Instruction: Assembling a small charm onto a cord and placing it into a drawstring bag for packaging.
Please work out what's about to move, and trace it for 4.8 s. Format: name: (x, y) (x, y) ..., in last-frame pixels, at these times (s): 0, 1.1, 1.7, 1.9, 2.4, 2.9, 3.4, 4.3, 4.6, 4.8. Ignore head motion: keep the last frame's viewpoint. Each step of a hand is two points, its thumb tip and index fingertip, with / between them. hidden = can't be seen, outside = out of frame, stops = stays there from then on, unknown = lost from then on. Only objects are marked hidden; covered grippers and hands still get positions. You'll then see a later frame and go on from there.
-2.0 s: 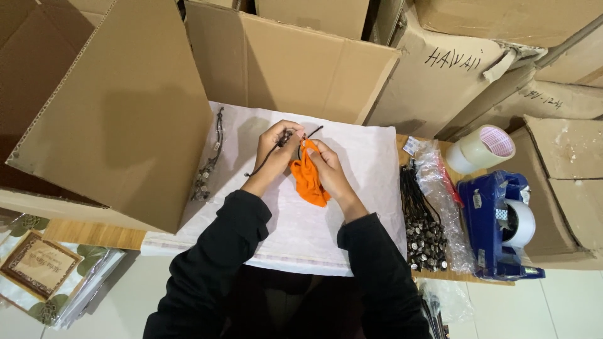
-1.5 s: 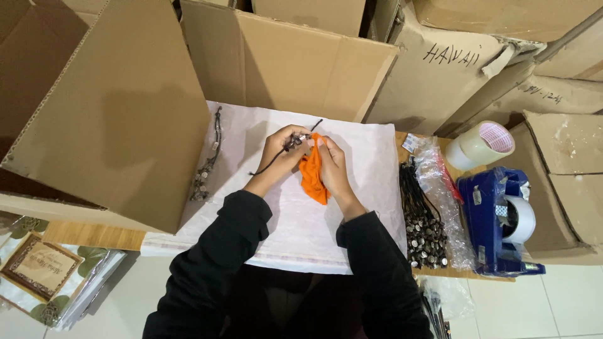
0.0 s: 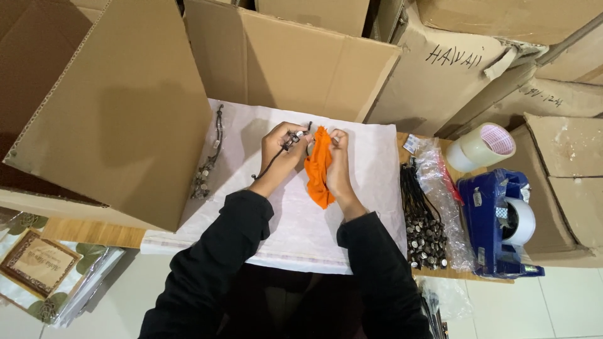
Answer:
orange cloth: (318, 168) (315, 173) (323, 170) (318, 179) (314, 178) (317, 173) (312, 178) stops
right hand: (327, 147)/(328, 134) (314, 143)/(309, 149) (338, 140)/(334, 136) (314, 146)/(306, 141) (315, 141)/(310, 144) (329, 138)/(322, 139) (315, 142)/(305, 142) (310, 147)/(309, 154) (317, 149)/(304, 149) (306, 149)/(299, 154)

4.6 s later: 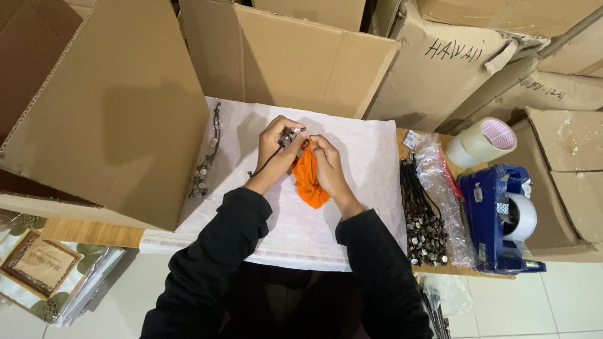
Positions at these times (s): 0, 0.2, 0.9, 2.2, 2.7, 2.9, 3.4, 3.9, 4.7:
black cord bracelet with silver charms: (291, 135) (290, 135) (284, 128) (288, 131) (280, 127) (279, 125) (298, 132) (299, 131) (287, 127)
orange cloth: (308, 177) (307, 179) (307, 181) (308, 178) (307, 176) (307, 177) (309, 176) (308, 175) (316, 167)
left hand: (306, 132)/(304, 127) (305, 132)/(304, 128) (295, 126)/(293, 120) (302, 129)/(299, 123) (293, 122)/(290, 116) (292, 122)/(288, 116) (313, 139)/(304, 124) (308, 133)/(308, 123) (300, 127)/(293, 118)
right hand: (315, 145)/(302, 146) (304, 146)/(297, 151) (306, 146)/(297, 151) (311, 141)/(312, 162) (306, 141)/(300, 156) (298, 146)/(295, 157) (313, 144)/(305, 146) (315, 141)/(303, 154) (329, 137)/(332, 133)

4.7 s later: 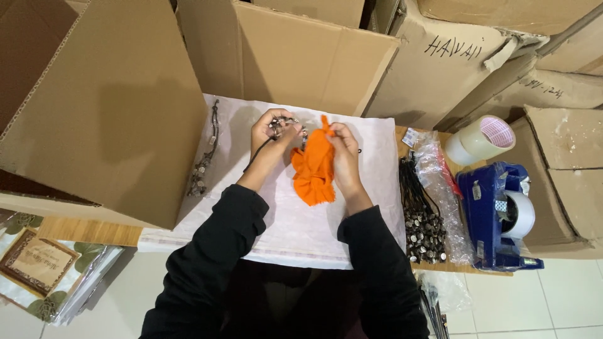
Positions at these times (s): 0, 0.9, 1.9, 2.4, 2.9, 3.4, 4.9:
black cord bracelet with silver charms: (285, 125) (291, 127) (294, 132) (288, 132) (292, 133) (298, 140) (301, 132)
orange cloth: (314, 165) (311, 173) (311, 169) (307, 175) (307, 176) (308, 175) (341, 155)
left hand: (298, 125)/(291, 116) (313, 142)/(301, 117) (300, 126)/(299, 133) (298, 123)/(294, 130) (302, 126)/(298, 133) (311, 136)/(307, 146) (297, 124)/(297, 139)
right hand: (328, 135)/(330, 131) (324, 135)/(310, 145) (329, 130)/(317, 137) (303, 142)/(298, 140) (313, 140)/(311, 156) (318, 137)/(319, 157) (373, 120)/(389, 122)

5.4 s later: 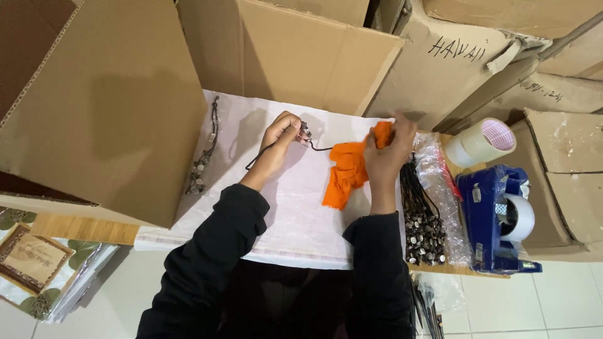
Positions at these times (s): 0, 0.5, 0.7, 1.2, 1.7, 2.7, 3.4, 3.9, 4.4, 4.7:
orange cloth: (353, 164) (351, 170) (351, 170) (328, 161) (328, 167) (325, 164) (323, 164) (325, 167) stops
left hand: (298, 121)/(298, 136) (298, 123)/(300, 136) (302, 125)/(303, 138) (307, 128)/(305, 141) (303, 128)/(302, 139) (292, 120)/(294, 135) (307, 129)/(308, 139) (315, 136)/(315, 144) (308, 128)/(302, 140) (297, 120)/(298, 133)
right hand: (372, 134)/(392, 114) (379, 126)/(366, 132) (361, 142)/(372, 131) (328, 136)/(336, 125) (312, 139)/(310, 133) (328, 139)/(320, 138) (317, 143)/(315, 126) (330, 137)/(322, 126) (323, 137)/(317, 156) (309, 144)/(304, 151)

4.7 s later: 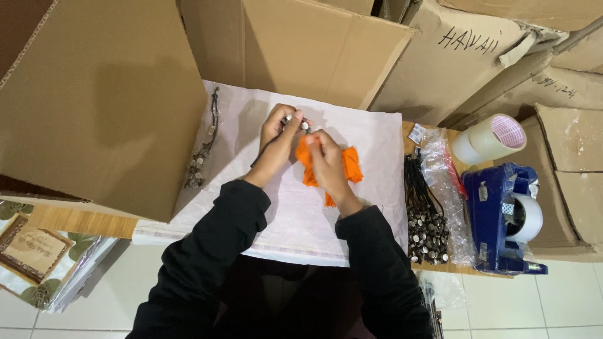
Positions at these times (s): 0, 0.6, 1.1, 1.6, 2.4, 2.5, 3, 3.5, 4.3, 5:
black cord bracelet with silver charms: (296, 122) (291, 123) (296, 122) (294, 121) (298, 119) (299, 117) (295, 121) (290, 123) (277, 116) (289, 122)
left hand: (300, 112)/(301, 126) (290, 108)/(292, 121) (297, 111)/(298, 123) (302, 113)/(301, 125) (302, 114)/(304, 124) (299, 110)/(302, 120) (311, 124)/(300, 124) (303, 120)/(291, 126) (289, 105)/(278, 114) (304, 117)/(294, 124)
right hand: (313, 137)/(306, 145) (297, 143)/(292, 147) (335, 135)/(333, 130) (331, 128)/(336, 124) (312, 132)/(309, 122) (311, 131)/(310, 123) (312, 135)/(309, 130) (307, 135)/(302, 136) (323, 128)/(313, 128) (307, 138)/(305, 153)

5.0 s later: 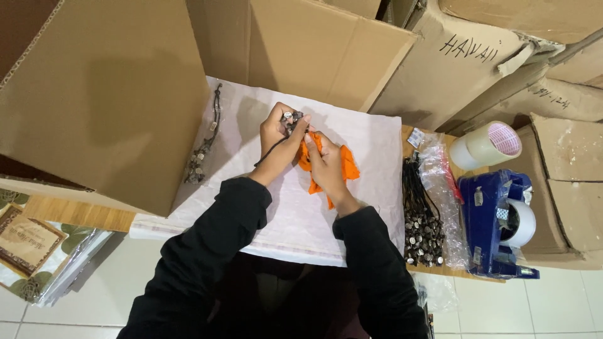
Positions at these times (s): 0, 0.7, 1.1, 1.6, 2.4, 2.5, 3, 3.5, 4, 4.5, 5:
black cord bracelet with silver charms: (292, 121) (288, 117) (287, 117) (289, 118) (286, 117) (291, 120) (286, 117) (282, 114) (281, 114) (272, 113) (287, 115)
left hand: (308, 116)/(297, 123) (304, 112)/(292, 120) (300, 109)/(289, 116) (303, 111)/(290, 118) (301, 116)/(286, 116) (306, 120)/(292, 119) (298, 116)/(284, 114) (293, 111)/(279, 112) (293, 109)/(282, 107) (282, 105)/(278, 105) (299, 110)/(287, 108)
right hand: (308, 137)/(306, 152) (311, 143)/(307, 154) (321, 137)/(310, 134) (319, 130)/(313, 134) (304, 135)/(305, 130) (314, 131)/(311, 136) (333, 129)/(323, 135) (304, 138)/(299, 152) (302, 141)/(293, 139) (303, 141)/(299, 159) (309, 138)/(301, 145)

